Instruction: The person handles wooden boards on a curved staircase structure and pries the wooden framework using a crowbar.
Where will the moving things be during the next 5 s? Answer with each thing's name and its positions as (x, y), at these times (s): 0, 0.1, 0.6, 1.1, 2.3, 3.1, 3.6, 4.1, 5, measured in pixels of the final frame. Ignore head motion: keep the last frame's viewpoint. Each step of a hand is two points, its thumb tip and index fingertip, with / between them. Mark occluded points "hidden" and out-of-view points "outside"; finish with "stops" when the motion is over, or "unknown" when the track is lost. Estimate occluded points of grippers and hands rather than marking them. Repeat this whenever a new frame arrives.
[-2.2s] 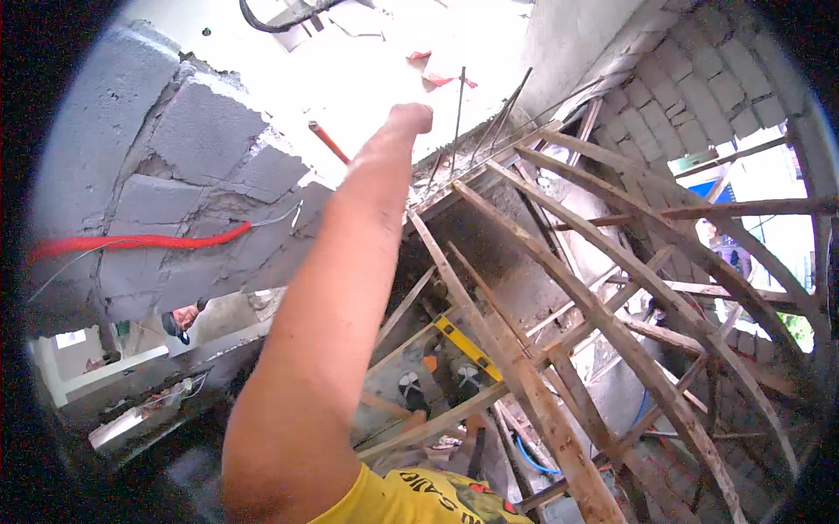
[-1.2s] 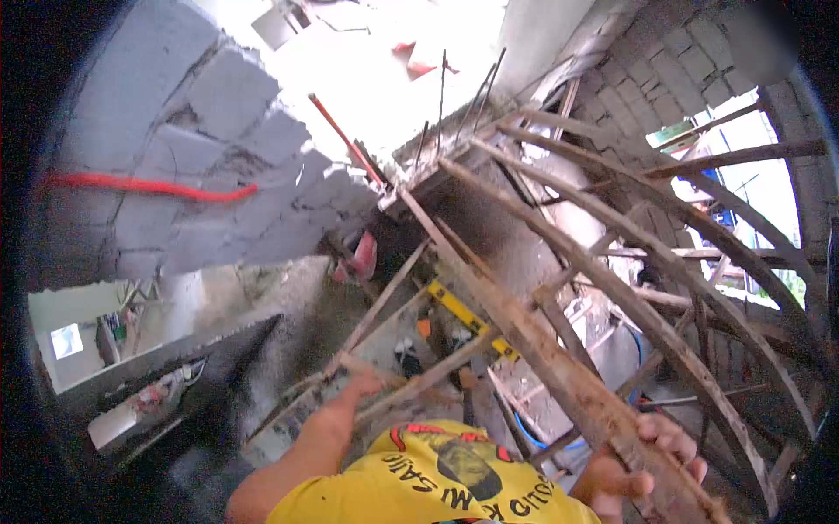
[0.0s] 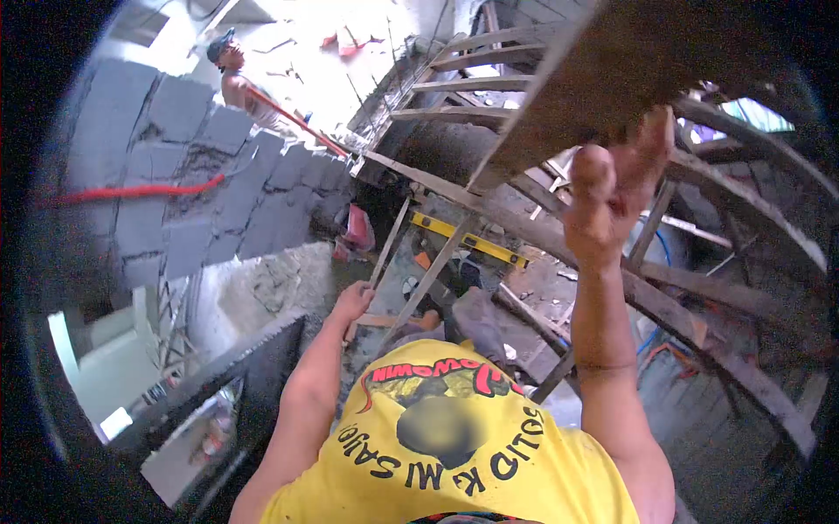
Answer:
dark metal crowbar: hidden hidden hidden hidden hidden hidden (296, 92) (312, 113) (316, 205)
left hand: (373, 290)/(369, 284) (367, 280)/(364, 274) (382, 170)/(374, 156) (375, 127)/(367, 107) (313, 164)/(308, 152) (310, 117)/(295, 112) (301, 89)/(286, 93) (320, 110)/(303, 116) (319, 193)/(317, 197)
right hand: (591, 148)/(635, 88) (651, 193)/(673, 139) (557, 241)/(565, 216) (631, 163)/(644, 51) (527, 72)/(586, 39) (604, 86)/(612, 77) (567, 65)/(620, 79) (570, 81)/(642, 99) (614, 103)/(620, 87)

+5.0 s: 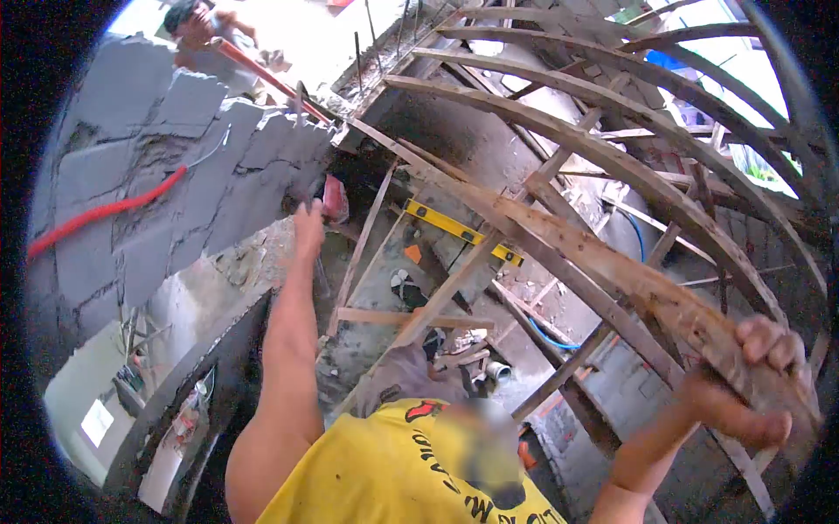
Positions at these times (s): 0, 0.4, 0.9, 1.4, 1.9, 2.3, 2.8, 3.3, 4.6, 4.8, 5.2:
dark metal crowbar: (309, 210) (363, 273) (393, 371) (449, 398) (523, 444) (575, 471) outside outside outside outside (632, 495)
left hand: (315, 197)/(310, 198) (337, 315)/(329, 309) (353, 388)/(339, 377) (441, 404)/(439, 386) (511, 377)/(523, 365) (642, 487)/(660, 478) outside outside outside/(684, 522) outside outside
right hand: (779, 434)/(787, 369) (782, 360)/(785, 315) (651, 432)/(701, 437) (497, 444)/(496, 437) (503, 462)/(499, 460) (516, 521)/(510, 515) outside outside outside outside (551, 505)/(559, 500)

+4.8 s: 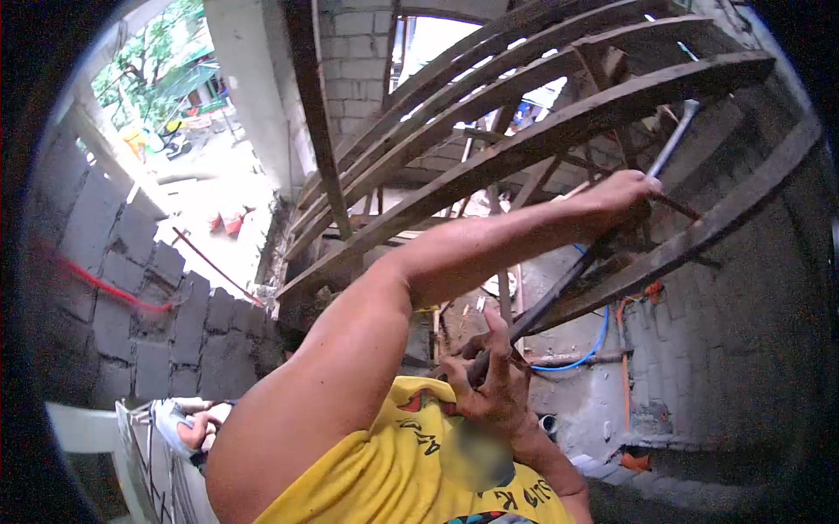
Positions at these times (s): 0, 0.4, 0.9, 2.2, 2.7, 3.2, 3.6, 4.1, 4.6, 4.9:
dark metal crowbar: (596, 249) (511, 231) (417, 359) (395, 323) (395, 325) (383, 317) (393, 312) (401, 306) stops
left hand: (657, 180)/(654, 194) (524, 233)/(526, 241) (394, 350)/(390, 352) (407, 415)/(412, 405) (411, 417)/(413, 411) (414, 407)/(415, 401) (349, 316)/(343, 305) (355, 317)/(342, 303) (349, 317)/(343, 306) (351, 373)/(357, 374)
right hand: (460, 356)/(496, 308) (530, 366)/(537, 356) (467, 393)/(472, 397) (421, 341)/(425, 342) (426, 346)/(429, 346) (417, 339)/(420, 339) (435, 345)/(441, 345) (446, 348)/(452, 348) stops

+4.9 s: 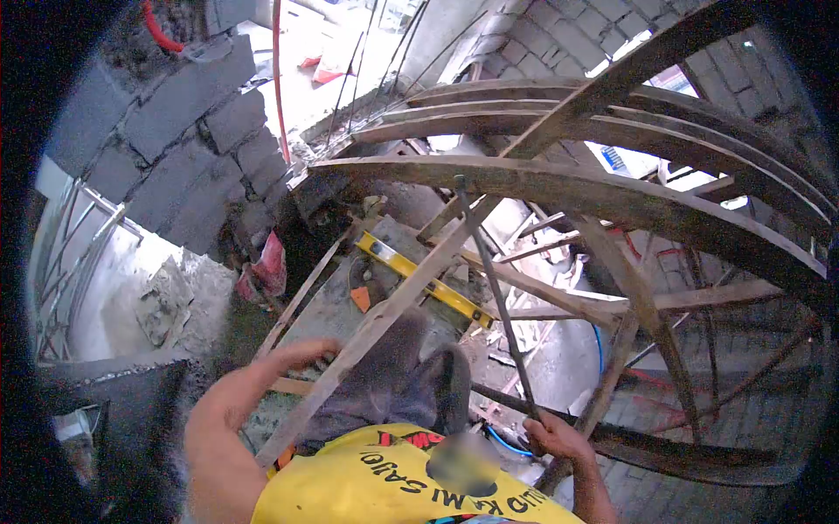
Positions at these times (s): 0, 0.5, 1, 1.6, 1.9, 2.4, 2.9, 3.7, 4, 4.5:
dark metal crowbar: (505, 312) (503, 305) (511, 314) (503, 316) (516, 337) (590, 328) (634, 215) (555, 111) (564, 108) (582, 191)
left hand: (342, 343)/(347, 347) (301, 337)/(301, 337) (460, 250)/(449, 223) (489, 230)/(466, 217) (492, 229)/(471, 224) (506, 236)/(487, 221) (564, 211)/(549, 202) (535, 154)/(521, 152) (536, 151)/(522, 148) (517, 194)/(515, 182)
right hand: (528, 420)/(533, 427) (540, 423)/(541, 424) (537, 419)/(542, 416) (526, 426)/(526, 425) (543, 460)/(548, 429) (656, 456)/(668, 443) (810, 294)/(792, 222) (672, 67)/(659, 49) (663, 63)/(653, 49) (698, 194)/(686, 177)

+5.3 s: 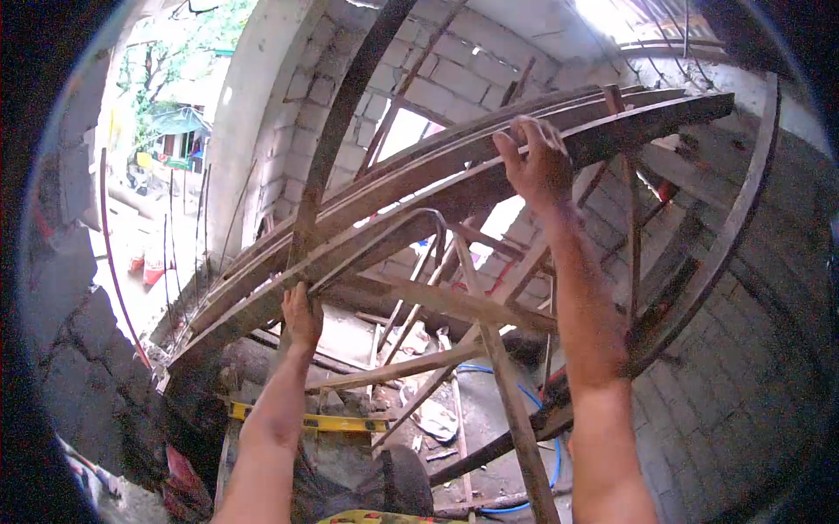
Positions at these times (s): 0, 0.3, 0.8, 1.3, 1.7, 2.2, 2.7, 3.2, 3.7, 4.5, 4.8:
right hand: (498, 136)/(513, 124) (478, 177)/(501, 145) (494, 168)/(510, 145) (497, 169)/(511, 144) (498, 167)/(512, 148) (497, 165)/(512, 149) (495, 164)/(510, 151) (498, 165)/(511, 152) (498, 165)/(509, 150) (475, 186)/(501, 161) (474, 184)/(500, 161)

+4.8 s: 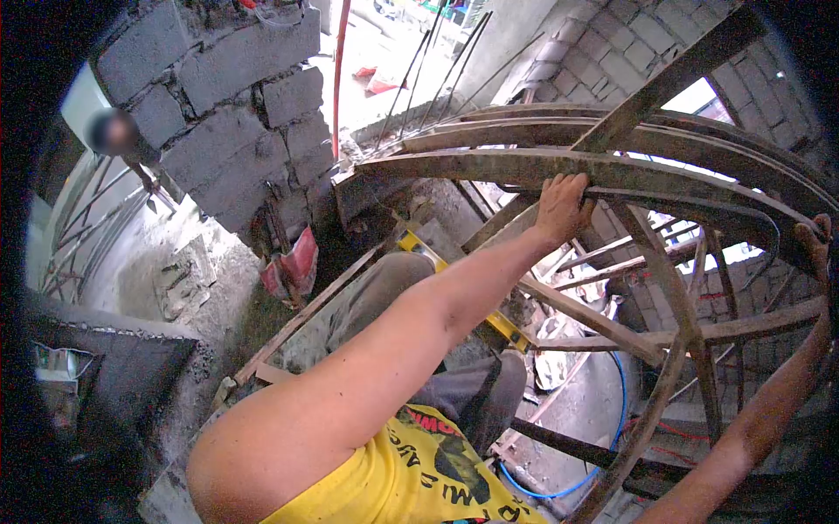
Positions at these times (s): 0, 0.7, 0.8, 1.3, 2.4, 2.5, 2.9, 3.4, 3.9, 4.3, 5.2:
dark metal crowbar: (645, 194) (649, 191) (659, 169) (484, 1) (471, 126) (477, 126) (488, 125) (493, 126) (495, 123) stops
left hand: (590, 198)/(583, 185) (595, 196)/(587, 183) (607, 182)/(596, 172) (503, 16)/(481, 27) (476, 136)/(473, 135) (482, 127)/(480, 128) (500, 118)/(501, 120) (507, 117)/(508, 119) (506, 109)/(511, 110) stops

